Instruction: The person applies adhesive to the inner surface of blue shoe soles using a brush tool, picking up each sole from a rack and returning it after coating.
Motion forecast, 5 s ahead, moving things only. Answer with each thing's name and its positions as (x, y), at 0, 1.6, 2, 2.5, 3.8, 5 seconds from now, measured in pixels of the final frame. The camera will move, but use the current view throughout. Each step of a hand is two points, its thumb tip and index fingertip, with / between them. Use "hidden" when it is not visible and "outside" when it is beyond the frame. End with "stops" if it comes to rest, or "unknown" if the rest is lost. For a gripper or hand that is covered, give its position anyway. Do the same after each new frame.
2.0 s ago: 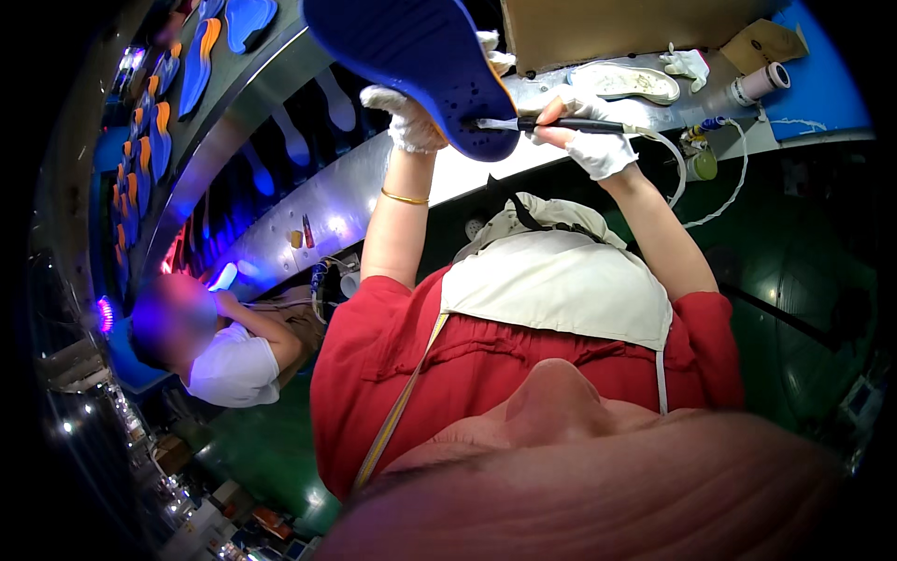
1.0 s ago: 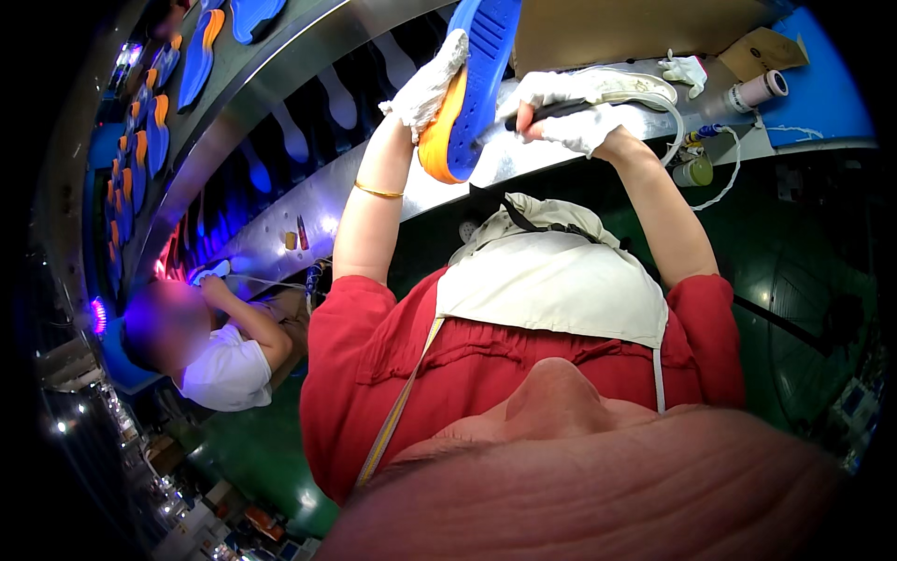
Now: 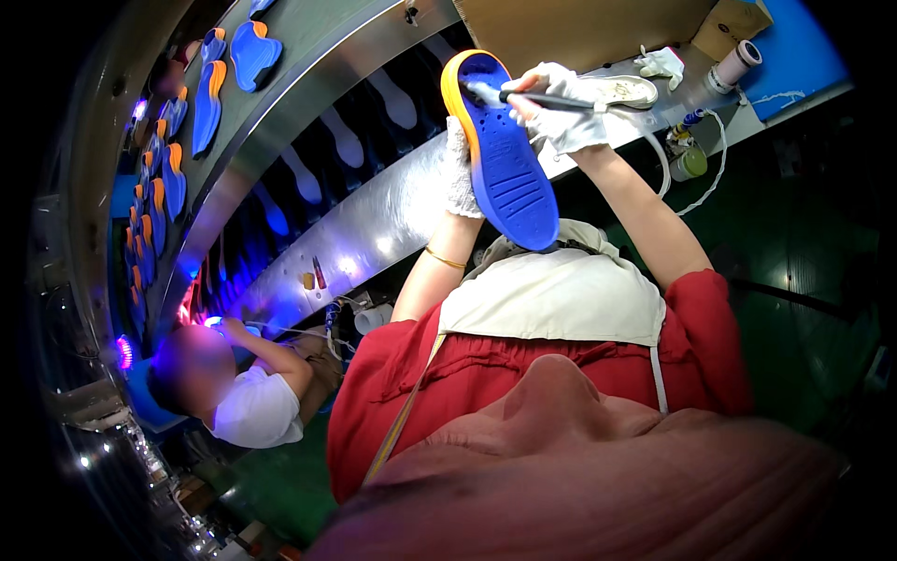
black adhesive brush with hose: (535, 98) (525, 158) (522, 159) (520, 192) (511, 163) (501, 86)
blue and orange shoe sole: (502, 151) (441, 99) (422, 100) (428, 101) (449, 97) (427, 107)
left hand: (441, 123)/(495, 111) (380, 129)/(444, 79) (361, 134)/(427, 74) (362, 116)/(422, 76) (397, 107)/(458, 83) (375, 130)/(425, 100)
right hand: (509, 103)/(517, 93) (499, 166)/(495, 163) (497, 171)/(493, 163) (501, 208)/(497, 199) (488, 178)/(492, 170) (485, 106)/(478, 96)

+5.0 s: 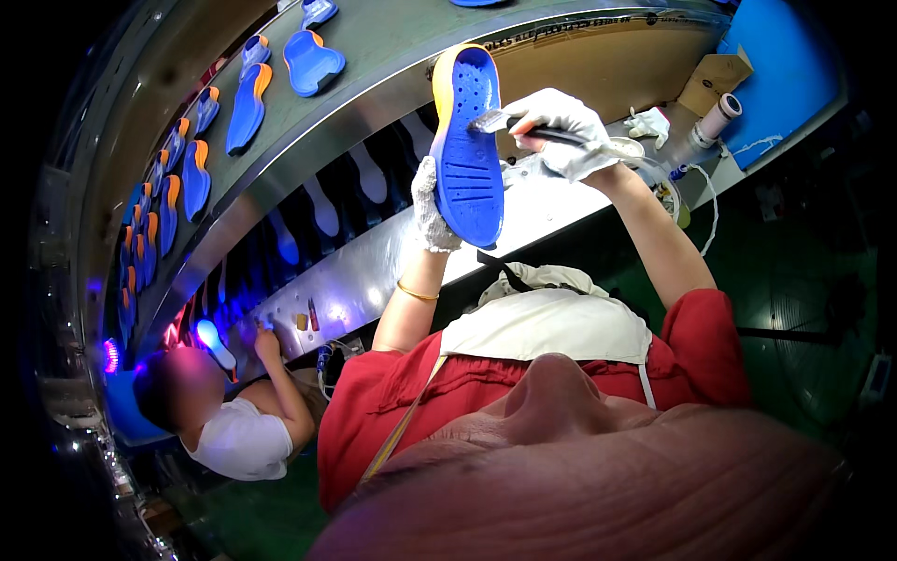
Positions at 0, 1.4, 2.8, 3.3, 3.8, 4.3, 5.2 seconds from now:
black adhesive brush with hose: (541, 130) (551, 155) (519, 225) (525, 221) (521, 220) (528, 206) (524, 201)
blue and orange shoe sole: (468, 146) (268, 96) stops
blue and orange shoe sole: hidden (345, 215) (476, 217) (454, 189) (402, 173) (421, 172) (456, 179)
left hand: (424, 158)/(466, 139) (196, 201)/(232, 210) (406, 175)/(465, 160) (403, 197)/(477, 164) (354, 218)/(423, 137) (351, 207)/(448, 136) (439, 137)/(470, 144)
right hand: (526, 147)/(523, 137) (523, 159)/(528, 151) (502, 231)/(503, 221) (507, 228)/(506, 221) (505, 231)/(500, 225) (512, 216)/(513, 208) (505, 225)/(501, 221)

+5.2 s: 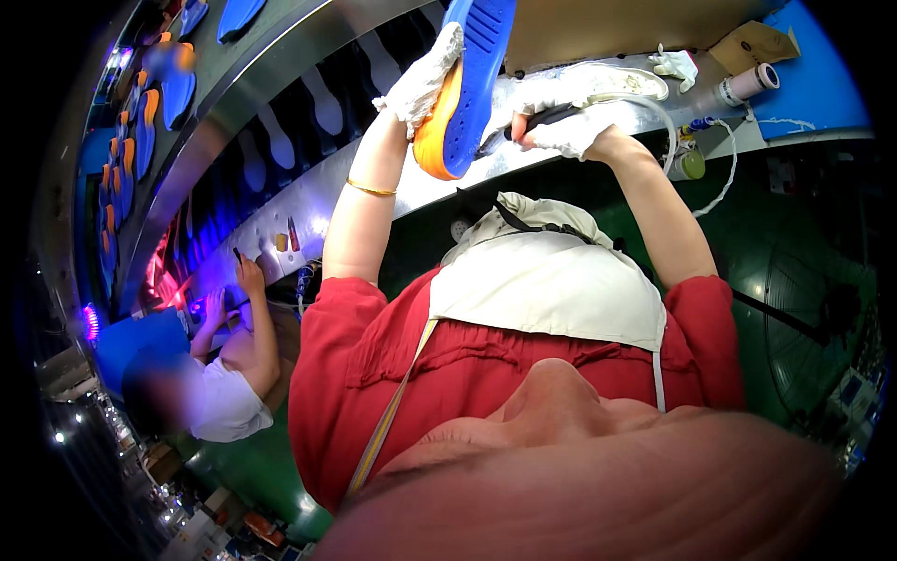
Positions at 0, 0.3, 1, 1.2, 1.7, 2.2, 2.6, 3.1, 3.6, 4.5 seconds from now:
black adhesive brush with hose: (547, 114) (548, 101) (558, 72) (556, 103) (527, 158) (542, 132) (526, 149) (525, 142) (527, 165) (533, 110)
blue and orange shoe sole: (468, 81) (459, 82) (505, 126) (500, 124) (470, 104) (456, 95) (443, 72) (429, 63) (429, 65) (478, 96)
left hand: (453, 33)/(487, 45) (435, 34)/(476, 49) (450, 91)/(508, 84) (429, 87)/(485, 72) (401, 78)/(469, 56) (369, 88)/(459, 53) (366, 93)/(447, 39) (346, 94)/(431, 30) (359, 70)/(433, 36) (434, 53)/(470, 67)
right hand: (521, 137)/(518, 132) (530, 123)/(527, 117) (528, 73)/(537, 68) (529, 101)/(534, 85) (511, 155)/(508, 143) (516, 141)/(515, 134) (504, 159)/(500, 148) (504, 146)/(500, 140) (504, 177)/(505, 168) (513, 147)/(508, 134)

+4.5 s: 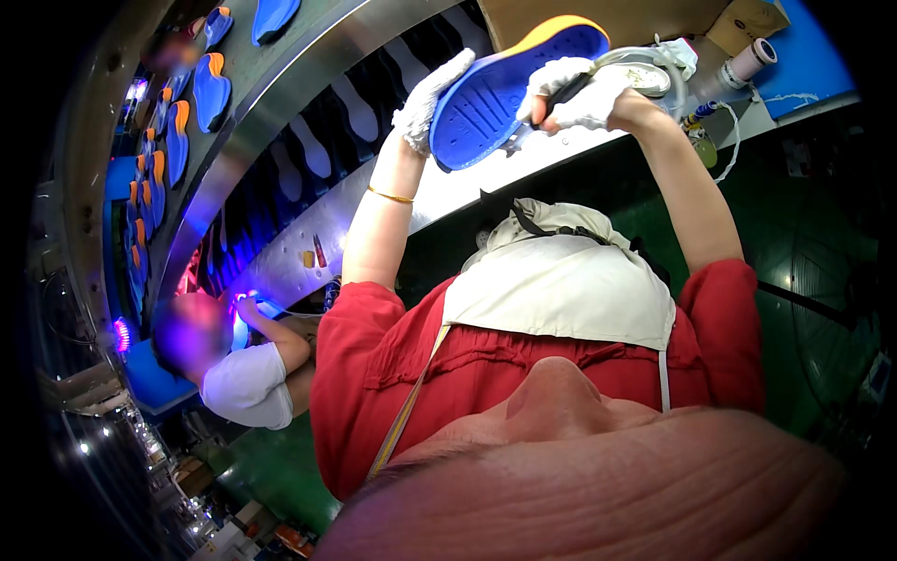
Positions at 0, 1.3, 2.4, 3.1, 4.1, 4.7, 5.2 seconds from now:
black adhesive brush with hose: (555, 98) (508, 94) (537, 41) (532, 101) (478, 83) (435, 135) (456, 176)
blue and orange shoe sole: (505, 90) (442, 78) outside (218, 88) stops
blue and orange shoe sole: hidden hidden outside (273, 18) (424, 166) (404, 172) (412, 184)
left hand: (461, 55)/(493, 66) (394, 103)/(452, 74) (296, 10)/outside (300, 26)/(286, 23) (352, 134)/(414, 91) (342, 147)/(397, 112) (358, 157)/(410, 130)
right hand: (541, 133)/(535, 121) (476, 108)/(474, 102) (517, 57)/(514, 45) (516, 110)/(517, 90) (465, 92)/(468, 74) (424, 142)/(422, 127) (447, 184)/(447, 171)

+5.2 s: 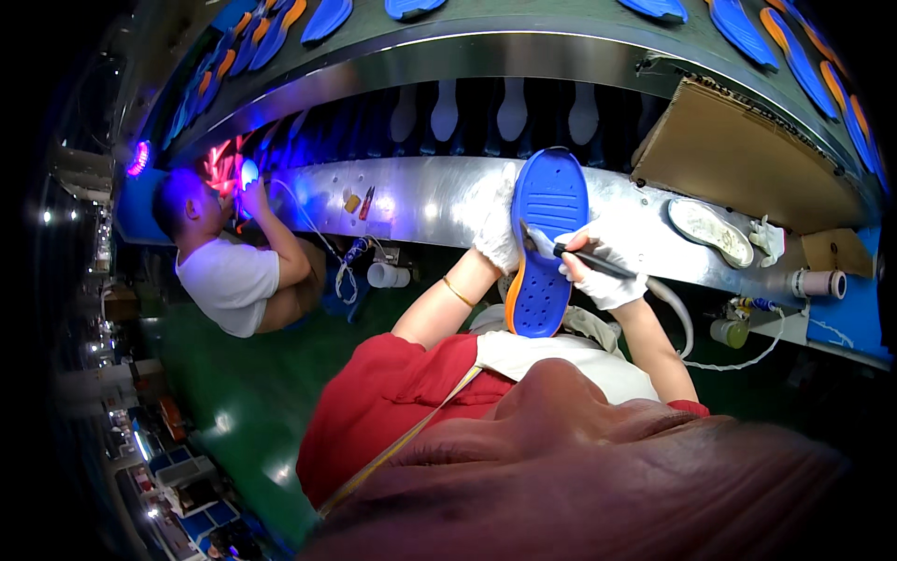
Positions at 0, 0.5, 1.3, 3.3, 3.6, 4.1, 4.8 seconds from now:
black adhesive brush with hose: (580, 257) (604, 247) (593, 235) (566, 206) (549, 227) (571, 224) (590, 196)
blue and orange shoe sole: (545, 241) (557, 216) (517, 152) (477, 135) (492, 150) (530, 166) (484, 150)
left hand: (502, 170)/(558, 179) (512, 200)/(566, 210) (458, 163)/(560, 132) (442, 158)/(514, 130) (451, 137)/(522, 127) (529, 125)/(558, 145) (456, 135)/(508, 132)
right hand: (568, 257)/(575, 247) (589, 249)/(589, 243) (579, 234)/(582, 224) (556, 218)/(567, 205) (544, 244)/(549, 230) (557, 242)/(554, 229) (580, 210)/(583, 195)

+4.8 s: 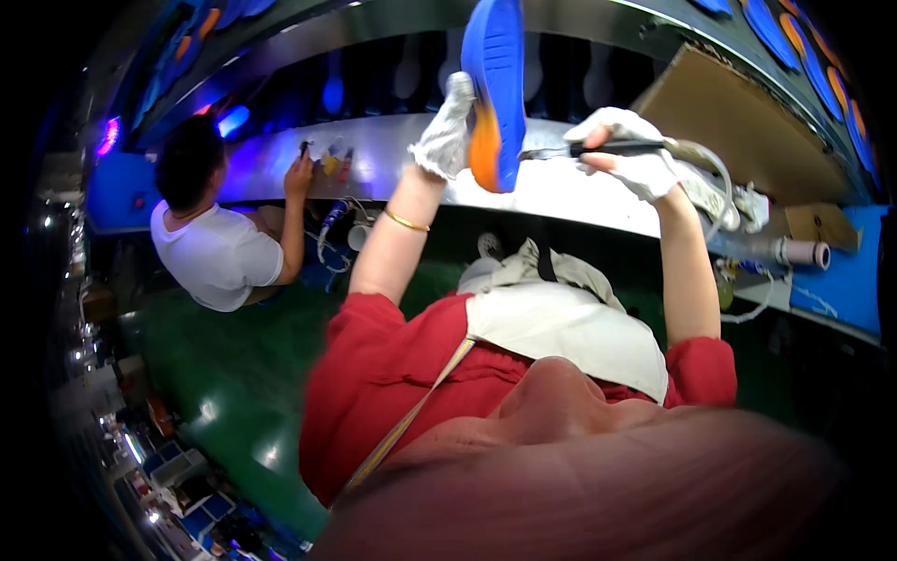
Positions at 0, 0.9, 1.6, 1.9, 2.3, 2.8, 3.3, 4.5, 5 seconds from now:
black adhesive brush with hose: (597, 147) (609, 159) (591, 195) (597, 205) (644, 191) (630, 199) (635, 202) (671, 188) (658, 203)
blue and orange shoe sole: (495, 93) (551, 168) (544, 140) (544, 131) (602, 124) (596, 112) (590, 99) (628, 135) (631, 118)
left hand: (459, 80)/(511, 82) (503, 131)/(558, 131) (487, 102)/(564, 104) (481, 86)/(559, 86) (528, 110)/(613, 101) unknown
right hand: (587, 161)/(591, 146) (591, 157)/(597, 143) (575, 196)/(574, 182) (578, 203)/(579, 192) (626, 188)/(632, 181) (609, 197)/(609, 187) (615, 205)/(619, 196) (656, 197)/(658, 183) (639, 197)/(641, 188)

